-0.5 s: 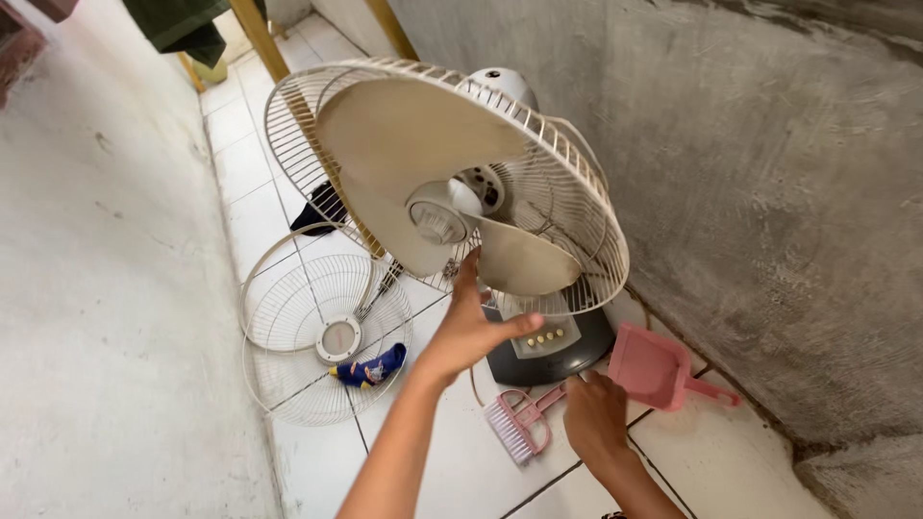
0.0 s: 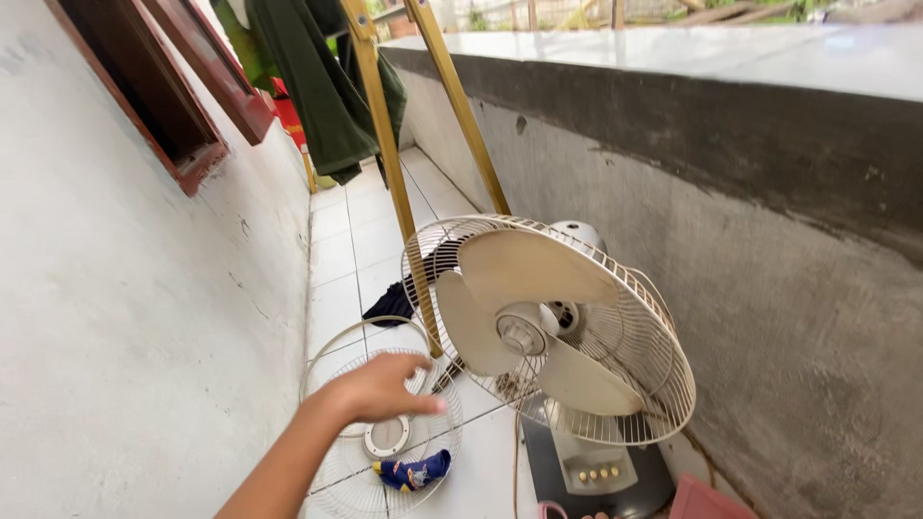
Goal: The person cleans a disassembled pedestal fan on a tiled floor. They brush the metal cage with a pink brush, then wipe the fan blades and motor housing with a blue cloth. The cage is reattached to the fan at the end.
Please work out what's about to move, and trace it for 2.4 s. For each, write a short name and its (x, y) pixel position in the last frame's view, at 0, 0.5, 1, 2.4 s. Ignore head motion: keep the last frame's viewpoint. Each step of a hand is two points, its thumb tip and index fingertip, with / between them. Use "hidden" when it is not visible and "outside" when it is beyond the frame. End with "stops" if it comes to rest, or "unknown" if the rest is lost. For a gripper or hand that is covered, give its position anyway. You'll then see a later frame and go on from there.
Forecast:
pink cleaning brush: (552, 512) (646, 471) (747, 368) (562, 287)
left hand: (441, 405)/(427, 366) (402, 257)/(387, 244) (433, 250)/(437, 249) (482, 253)/(492, 234)
right hand: (542, 493)/(543, 490) (639, 465)/(639, 456) (798, 431)/(811, 387) (555, 317)/(566, 283)

